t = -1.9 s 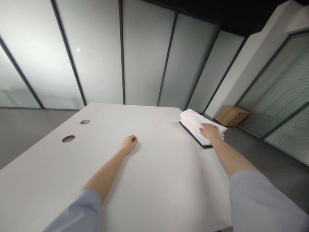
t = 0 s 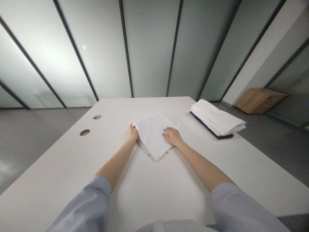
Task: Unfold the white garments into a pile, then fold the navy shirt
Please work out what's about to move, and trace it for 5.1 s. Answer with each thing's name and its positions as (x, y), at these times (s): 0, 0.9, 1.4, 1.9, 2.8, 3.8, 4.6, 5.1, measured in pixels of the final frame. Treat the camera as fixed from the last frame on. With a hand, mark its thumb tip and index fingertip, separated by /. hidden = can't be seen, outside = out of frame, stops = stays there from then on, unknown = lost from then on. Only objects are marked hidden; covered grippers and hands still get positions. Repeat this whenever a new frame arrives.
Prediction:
white garment: (155, 135) (158, 135) (156, 131) (158, 136) (150, 134) (149, 137) (153, 131) (151, 133)
left hand: (138, 126)/(135, 122) (154, 145)/(155, 139) (158, 147)/(159, 140) unknown
right hand: (164, 134)/(163, 131) (172, 129)/(170, 128) (175, 128)/(172, 128) (180, 126)/(180, 121) (167, 134)/(169, 130) (161, 132)/(158, 130) (174, 129)/(179, 127) (164, 133)/(165, 131)

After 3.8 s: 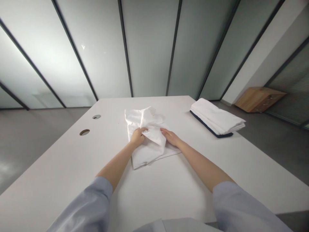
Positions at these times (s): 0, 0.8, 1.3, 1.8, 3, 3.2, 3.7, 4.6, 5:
white garment: (149, 137) (153, 131) (152, 132) (147, 132) (96, 134) (87, 134) (81, 137) stops
white garment: (217, 115) (217, 115) (217, 115) (217, 115) (217, 115) (217, 115) (217, 115) (168, 126) (151, 126)
left hand: (143, 135)/(148, 131) (127, 123)/(121, 118) (153, 144)/(148, 124) (149, 140)/(150, 134) unknown
right hand: (161, 131)/(158, 129) (174, 128)/(179, 126) (165, 132)/(165, 130) (161, 131)/(159, 133) (171, 128)/(170, 129) (172, 127)/(170, 129) (180, 122)/(179, 122) (175, 119)/(174, 118) (155, 135)/(153, 130)

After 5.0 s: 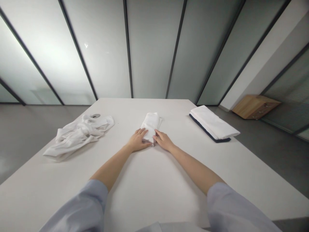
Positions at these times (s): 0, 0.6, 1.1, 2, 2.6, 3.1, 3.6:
white garment: (151, 128) (149, 133) (153, 134) (142, 131) (148, 137) (148, 137) (147, 140)
left hand: (150, 144)/(148, 131) (131, 125)/(130, 122) (138, 143)/(147, 137) (117, 123)/(121, 119) (144, 139)/(139, 131) (145, 140)/(140, 132) (144, 141)/(148, 134)
right hand: (154, 137)/(153, 132) (159, 136)/(158, 133) (172, 128)/(171, 128) (160, 134)/(159, 131) (163, 134)/(165, 132) (166, 132)/(167, 132) (149, 141)/(146, 143)

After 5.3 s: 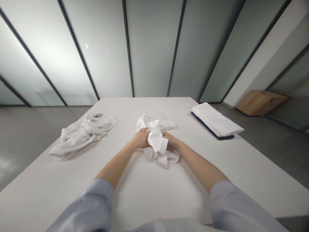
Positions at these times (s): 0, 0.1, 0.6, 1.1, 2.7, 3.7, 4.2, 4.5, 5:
white garment: (157, 140) (157, 139) (107, 109) (83, 130) stops
white garment: (217, 119) (217, 119) (217, 119) (217, 119) (215, 118) (155, 124) (146, 125) (150, 130) (158, 137)
left hand: (152, 144)/(153, 133) (150, 141)/(151, 136) (110, 112)/(105, 113) (113, 119)/(109, 109) (146, 136)/(147, 132) (151, 138)/(148, 133) (130, 122)/(133, 121) (138, 128)/(131, 119) (149, 137)/(145, 130)

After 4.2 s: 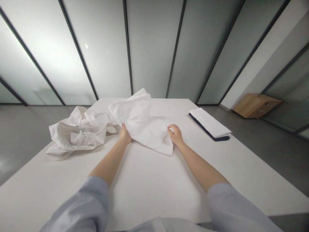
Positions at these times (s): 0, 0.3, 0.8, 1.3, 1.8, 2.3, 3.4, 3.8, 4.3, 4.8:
white garment: (144, 126) (148, 131) (155, 137) (156, 139) (155, 138) (162, 130) (158, 143) (122, 98) (91, 128) (83, 129)
left hand: (129, 122)/(131, 122) (136, 128)/(129, 120) (146, 137)/(143, 130) (145, 139)/(149, 130) (144, 136)/(148, 132) (140, 131)/(138, 135) (150, 144)/(149, 141) (119, 106)/(114, 99) (104, 130)/(93, 122) (140, 128)/(140, 121)
right hand: (168, 130)/(166, 129) (162, 135)/(163, 134) (175, 131)/(176, 129) (150, 144)/(149, 145) (164, 132)/(160, 131) (184, 125)/(187, 126) (180, 126)/(178, 128) (177, 127)/(175, 129) stops

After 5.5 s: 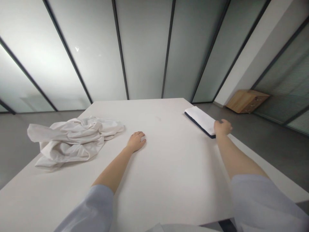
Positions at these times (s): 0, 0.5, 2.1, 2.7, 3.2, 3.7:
white garment: (202, 119) (196, 115) (153, 144) (154, 145) (152, 148) (153, 135)
right hand: (216, 122)/(218, 121) (200, 118)/(199, 115) (162, 133)/(161, 131) (162, 132)/(157, 130) (154, 136)/(153, 137) unknown

